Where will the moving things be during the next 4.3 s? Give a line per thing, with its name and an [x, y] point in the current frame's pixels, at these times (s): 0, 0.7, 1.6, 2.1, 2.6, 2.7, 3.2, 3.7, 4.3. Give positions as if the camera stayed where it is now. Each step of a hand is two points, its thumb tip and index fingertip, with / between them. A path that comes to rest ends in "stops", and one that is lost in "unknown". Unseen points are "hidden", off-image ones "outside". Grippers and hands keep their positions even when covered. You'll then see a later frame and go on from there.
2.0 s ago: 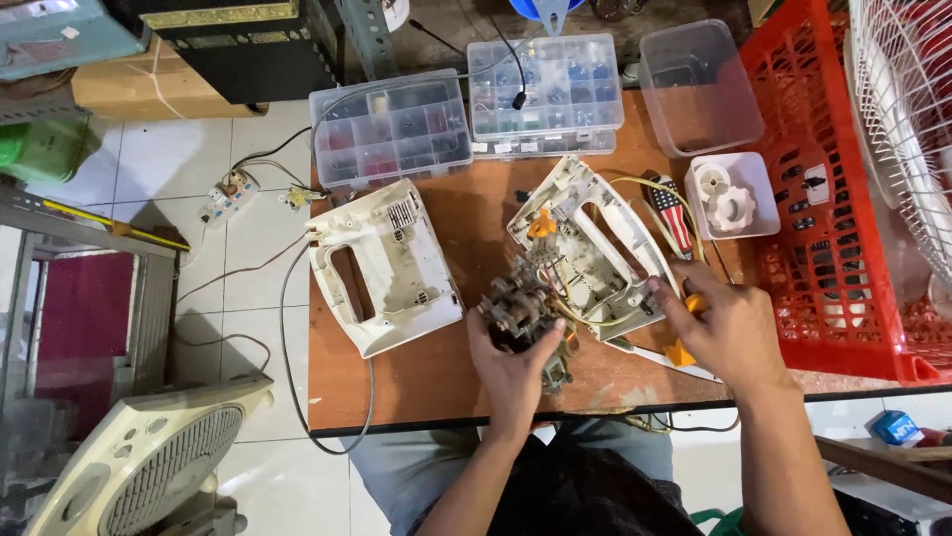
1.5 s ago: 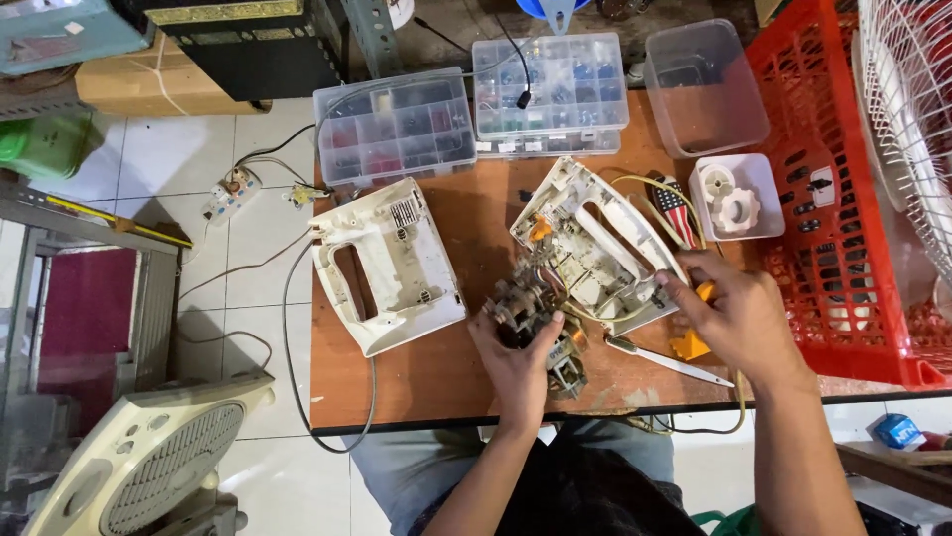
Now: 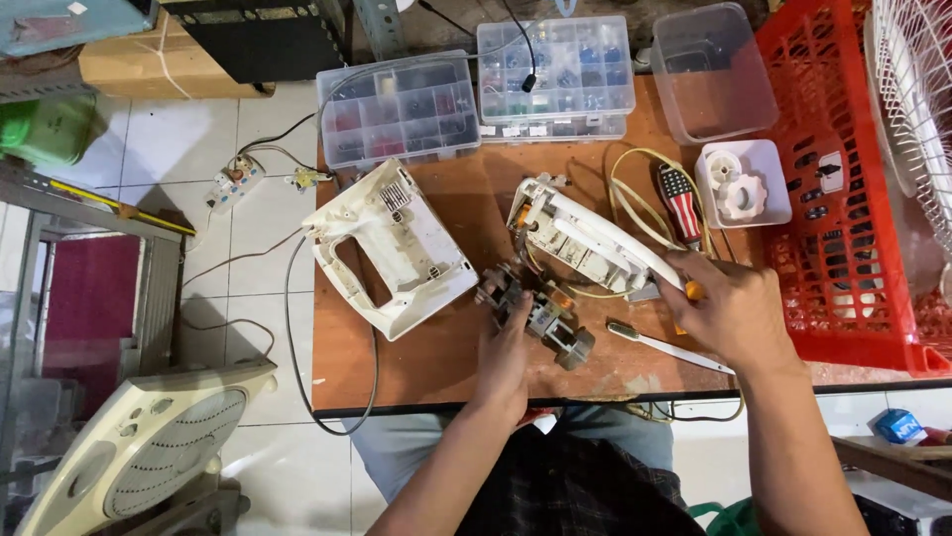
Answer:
metal mixer motor assembly: [535, 316] [533, 324] [533, 324] [533, 324] [533, 324] [533, 324] [535, 319] [530, 328] [558, 315]
left hand: [528, 291]/[510, 291] [474, 294]/[480, 260] [554, 208]/[574, 183] [557, 195]/[566, 169] stops
right hand: [666, 278]/[672, 260] [661, 284]/[668, 258] [660, 268]/[672, 247] [719, 256]/[709, 272] [678, 281]/[685, 263] [687, 285]/[703, 271] [539, 351]/[565, 330] [542, 361]/[568, 339] [565, 342]/[592, 328]

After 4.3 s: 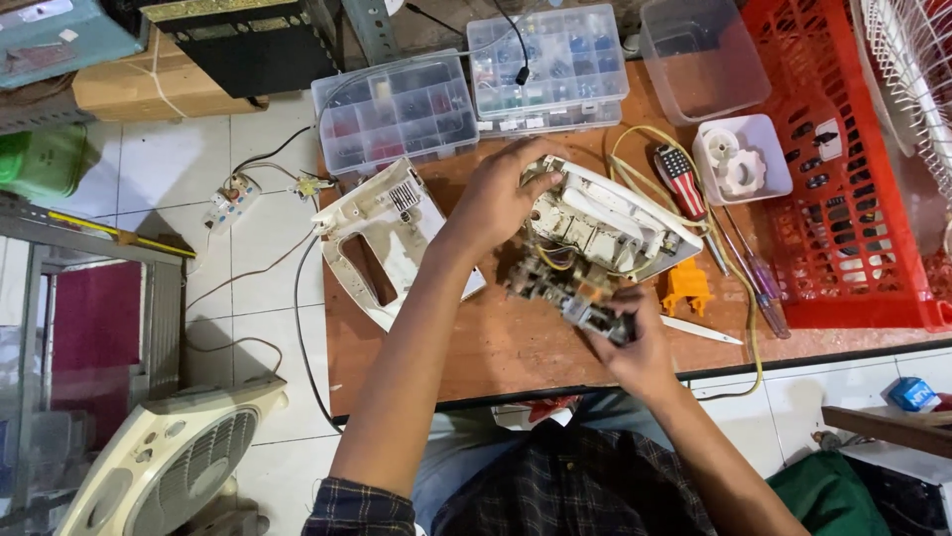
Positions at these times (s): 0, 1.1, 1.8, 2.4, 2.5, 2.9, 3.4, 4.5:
white mixer housing half with cord attached: [610, 222] [611, 218] [611, 216] [612, 216] [617, 213] [625, 211] [620, 215] [621, 203]
metal mixer motor assembly: [571, 298] [558, 279] [558, 279] [552, 270] [555, 273] [562, 280] [550, 271] [584, 241]
white toothbrush: [690, 328] [661, 311] [736, 296] stops
right hand: [578, 326]/[605, 310] [658, 336]/[657, 326] [650, 295]/[655, 286] [560, 313]/[588, 243] [577, 301]/[593, 245] [608, 269]/[597, 250] [556, 324]/[578, 251] [589, 265]/[637, 233]

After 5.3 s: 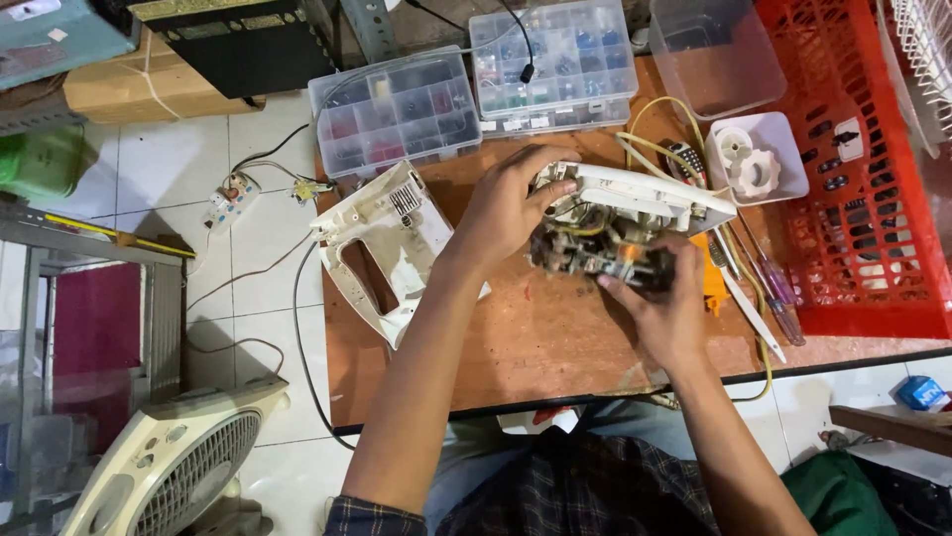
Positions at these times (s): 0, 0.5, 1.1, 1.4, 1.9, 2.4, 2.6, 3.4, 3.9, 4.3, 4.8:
white mixer housing half with cord attached: [635, 201] [634, 207] [634, 207] [630, 208] [625, 170] [636, 167] [636, 166] [636, 183] [635, 180] [634, 179] [643, 193]
empty white mixer housing half: [387, 249] [387, 249] [387, 249] [387, 249] [387, 249] [387, 249] [387, 249] [387, 249] [422, 267] [456, 255] [461, 284]
metal mixer motor assembly: [598, 258] [589, 276] [590, 276] [584, 276] [618, 243] [616, 233] [613, 232] [610, 237] [611, 235] [611, 235] [616, 242]
left hand: [576, 195]/[581, 162] [574, 195]/[580, 163] [577, 201]/[578, 165] [572, 203]/[572, 165] [572, 175]/[559, 158] [565, 190]/[566, 152] [574, 185]/[569, 163] [418, 225]/[395, 197] [412, 272]/[361, 227] [450, 277]/[398, 232] [486, 298]/[422, 257]
right hand: [603, 285]/[656, 254] [598, 328]/[643, 248] [607, 330]/[648, 247] [597, 326]/[629, 242] [629, 297]/[655, 210] [642, 274]/[655, 194] [636, 274]/[658, 193] [628, 272]/[653, 197] [636, 272]/[653, 198] [645, 272]/[659, 199] [655, 278]/[653, 204]

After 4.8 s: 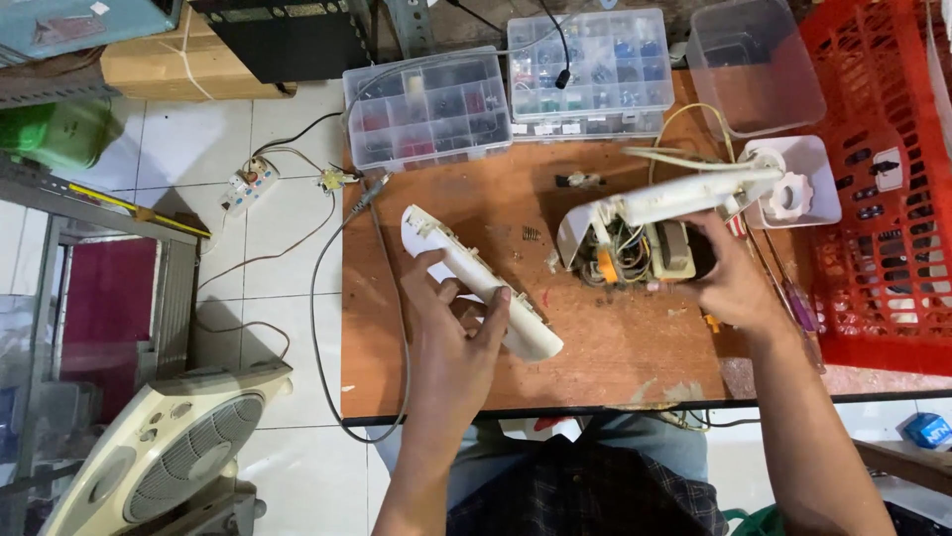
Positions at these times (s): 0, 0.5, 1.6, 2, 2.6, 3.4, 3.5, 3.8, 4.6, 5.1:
white mixer housing half with cord attached: [666, 205] [690, 207] [669, 175] [678, 179] [680, 180] [659, 195] [662, 196] [658, 198] [657, 206] [664, 217]
metal mixer motor assembly: [637, 253] [649, 259] [643, 220] [641, 224] [644, 226] [625, 277] [623, 282] [622, 282] [628, 288] [628, 288]
left hand: [505, 299]/[443, 253] [588, 276]/[629, 164] [606, 184]/[622, 173] [611, 192]/[632, 181] [608, 193]/[628, 178] [612, 187]/[632, 172] [613, 187]/[642, 167] [613, 190]/[636, 168] [604, 194]/[626, 180] [607, 193]/[643, 175]
right hand: [672, 292]/[676, 218] [658, 289]/[676, 219] [642, 251]/[693, 225] [637, 260]/[690, 237] [638, 253]/[662, 218] [675, 293]/[682, 255] [677, 289]/[678, 255] [666, 298]/[664, 254] [681, 243]/[688, 234] [776, 201]/[744, 184]

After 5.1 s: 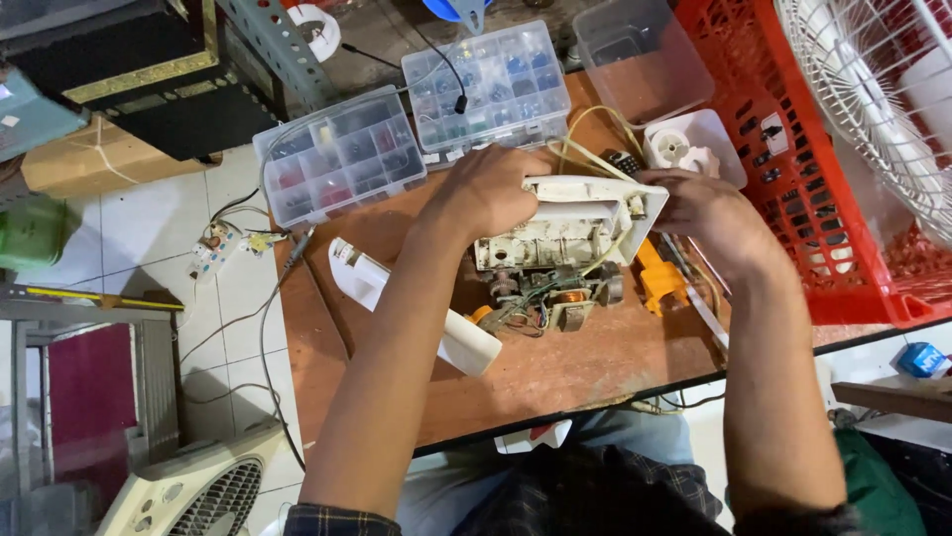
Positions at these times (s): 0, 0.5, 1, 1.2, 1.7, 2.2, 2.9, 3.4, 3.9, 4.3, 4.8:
metal mixer motor assembly: [550, 299] [550, 299] [550, 299] [550, 299] [544, 296] [549, 296] [549, 296] [549, 296] [549, 295] [550, 292] [554, 272]
orange plastic ejector piece: [660, 277] [660, 277] [660, 277] [660, 277] [660, 277] [660, 277] [660, 277] [707, 251] [718, 259] stops
left hand: [511, 209]/[548, 183] [516, 217]/[553, 199] [556, 205]/[546, 195] [553, 178]/[554, 164] [552, 187]/[549, 174] [521, 179]/[548, 168] [510, 176]/[539, 161] [525, 185]/[536, 176] [536, 195]/[538, 184] [541, 205]/[541, 196] [547, 214]/[539, 203]
right hand: [673, 185]/[645, 173] [610, 142]/[600, 130] [640, 244]/[651, 263] [576, 338]/[603, 268] [544, 335]/[611, 258] [597, 184]/[615, 164] [696, 227]/[702, 259] [678, 281]/[716, 244] [523, 329]/[623, 272] [542, 320]/[623, 264] [552, 295]/[619, 251]

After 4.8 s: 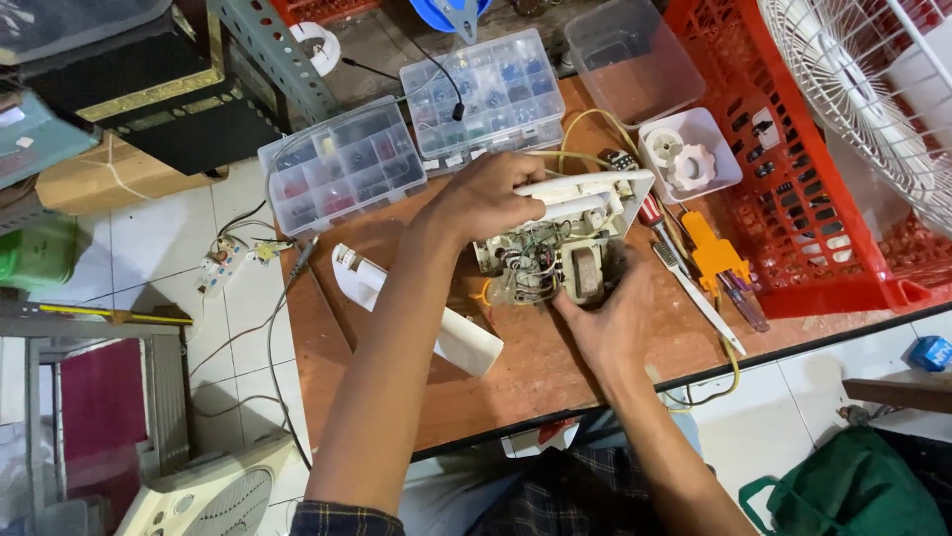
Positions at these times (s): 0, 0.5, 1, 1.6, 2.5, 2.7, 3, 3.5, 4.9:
white mixer housing half with cord attached: [564, 216] [564, 215] [566, 210] [577, 213] [578, 207] [576, 205] [579, 195] [565, 193] [564, 201]
metal mixer motor assembly: [553, 271] [554, 277] [551, 267] [541, 255] [542, 249] [543, 250] [549, 242] [548, 241] [564, 233]
left hand: [544, 215]/[537, 205] [554, 212]/[549, 187] [556, 218]/[553, 193] [561, 232]/[556, 215] [565, 226]/[560, 210] [563, 225]/[559, 212] [571, 209]/[562, 194] [550, 207]/[551, 189] [583, 244]/[539, 137]
right hand: [553, 295]/[618, 249] [535, 316]/[624, 249] [522, 304]/[617, 243] [531, 292]/[620, 227] [521, 285]/[617, 212] [526, 284]/[616, 207] [534, 279]/[615, 203] [538, 279]/[603, 203] [588, 232]/[611, 192]

